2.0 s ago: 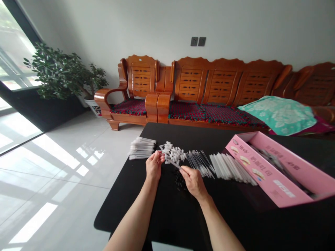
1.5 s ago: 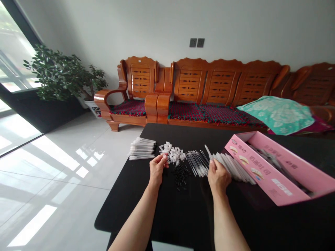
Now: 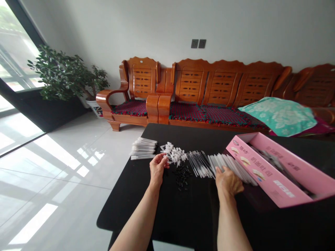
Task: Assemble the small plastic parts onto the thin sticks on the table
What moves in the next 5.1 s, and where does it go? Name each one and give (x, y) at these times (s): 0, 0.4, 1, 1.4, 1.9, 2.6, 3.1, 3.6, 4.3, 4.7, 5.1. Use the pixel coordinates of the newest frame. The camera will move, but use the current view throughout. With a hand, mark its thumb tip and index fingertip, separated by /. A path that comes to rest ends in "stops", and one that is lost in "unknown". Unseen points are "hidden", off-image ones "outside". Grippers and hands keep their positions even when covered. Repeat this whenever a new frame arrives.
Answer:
translucent white pen barrel: (142, 157) (142, 157) (142, 157) (143, 159) (149, 161) (170, 158) stops
left hand: (168, 156)/(166, 154) (169, 158)/(167, 156) (160, 159)/(161, 154) (156, 161)/(159, 157) (163, 158)/(166, 156) (177, 159)/(177, 161) (174, 157)/(175, 158) stops
right hand: (219, 167)/(223, 168) (217, 166)/(220, 165) (214, 166)/(215, 164) (214, 165)/(215, 164) (199, 163)/(198, 162) (188, 165)/(185, 170) (187, 165)/(184, 173) (184, 168)/(183, 172) stops

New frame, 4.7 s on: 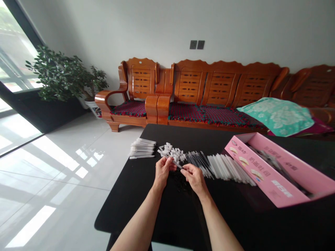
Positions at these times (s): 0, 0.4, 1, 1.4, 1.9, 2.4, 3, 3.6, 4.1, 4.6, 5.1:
translucent white pen barrel: (168, 158) (168, 158) (168, 158) (165, 157) (162, 157) (156, 157) (158, 155) (169, 159) (173, 163) stops
small white pen tip: hidden hidden hidden hidden hidden hidden hidden (159, 152) (164, 156) (167, 158) (167, 158)
thin pen refill: hidden hidden hidden (179, 165) (178, 169) (186, 167) (211, 160) hidden hidden hidden hidden
left hand: (172, 157)/(173, 160) (172, 157)/(173, 160) (172, 157)/(173, 160) (170, 156)/(170, 159) (166, 155)/(167, 157) (159, 154)/(160, 156) (161, 155)/(162, 156) (172, 159)/(174, 159) (167, 156)/(169, 157) stops
right hand: (181, 169)/(181, 171) (181, 169)/(181, 171) (182, 168)/(180, 171) (183, 169)/(183, 171) (182, 172)/(183, 173) (189, 168)/(188, 170) (219, 168)/(218, 168) (193, 164)/(191, 163) (183, 168)/(180, 175) (181, 169)/(178, 176) (179, 169)/(177, 176)

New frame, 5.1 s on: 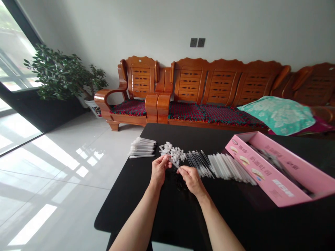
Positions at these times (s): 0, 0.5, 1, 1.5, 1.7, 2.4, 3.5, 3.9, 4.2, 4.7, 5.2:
translucent white pen barrel: (174, 165) (174, 164) (174, 165) (175, 165) (174, 165) (187, 162) (213, 163) hidden hidden hidden hidden
translucent white pen barrel: hidden (140, 156) (140, 156) (140, 156) (140, 156) (140, 156) (140, 156) (140, 156) (141, 157) (142, 164) (168, 158)
left hand: (169, 156)/(171, 157) (169, 156)/(171, 157) (169, 156)/(170, 157) (168, 156)/(170, 157) (168, 155)/(169, 157) (165, 154)/(167, 155) (166, 160)/(164, 158) (154, 157)/(155, 153) (152, 159)/(154, 153) (155, 158)/(156, 157) (178, 164)/(183, 161)
right hand: (179, 169)/(177, 176) (179, 168)/(177, 175) (179, 169)/(178, 175) (178, 169)/(177, 175) (178, 169)/(177, 174) (189, 165)/(187, 163) (217, 164)/(215, 161) (214, 164)/(213, 161) (215, 164)/(213, 161) (194, 163)/(192, 159) (185, 165)/(182, 167)

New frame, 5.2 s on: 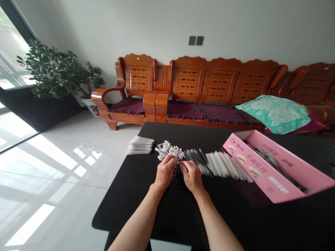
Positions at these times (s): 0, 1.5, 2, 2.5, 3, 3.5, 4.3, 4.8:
left hand: (176, 162)/(180, 159) (168, 154)/(169, 156) (168, 154)/(169, 156) (167, 154)/(168, 156) (167, 154)/(168, 157) (167, 154)/(168, 157) (165, 153)/(165, 155) (163, 153)/(163, 155)

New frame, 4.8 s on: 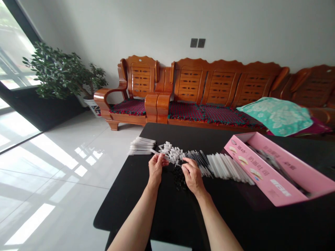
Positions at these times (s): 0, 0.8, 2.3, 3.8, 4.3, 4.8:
translucent white pen barrel: (161, 155) (164, 157) (159, 154) (172, 163) stops
thin pen refill: (177, 164) (178, 165) (204, 164) hidden hidden hidden
left hand: (164, 154)/(165, 156) (174, 160)/(172, 158) (159, 153)/(159, 153) (167, 155)/(169, 156) stops
right hand: (184, 166)/(180, 167) (182, 167)/(180, 167) (209, 167)/(208, 169) (180, 168)/(178, 175) stops

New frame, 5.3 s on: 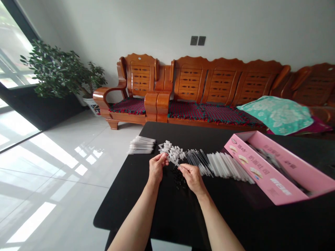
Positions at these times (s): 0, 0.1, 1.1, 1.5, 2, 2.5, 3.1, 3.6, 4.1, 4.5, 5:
translucent white pen barrel: (174, 162) (174, 162) (174, 163) (176, 164) (200, 159) (212, 163) hidden hidden hidden hidden hidden
translucent white pen barrel: hidden hidden (139, 153) (139, 153) (139, 153) (139, 153) (139, 153) (139, 154) (139, 158) (138, 158) (135, 162)
left hand: (167, 154)/(168, 155) (167, 154)/(168, 155) (168, 154)/(169, 156) (169, 155)/(171, 156) (166, 153)/(166, 154) (166, 159)/(164, 157) (149, 155)/(149, 149) (149, 156)/(147, 149) (150, 157)/(149, 153) (149, 155)/(150, 149) (152, 154)/(153, 153)
right hand: (180, 167)/(178, 173) (180, 167)/(178, 173) (180, 168)/(178, 174) (181, 165)/(176, 171) (201, 161)/(200, 159) (217, 164)/(217, 165) (208, 161)/(207, 164) (209, 162)/(208, 165) (209, 162)/(208, 165) (209, 162)/(208, 165) (203, 161)/(202, 163)

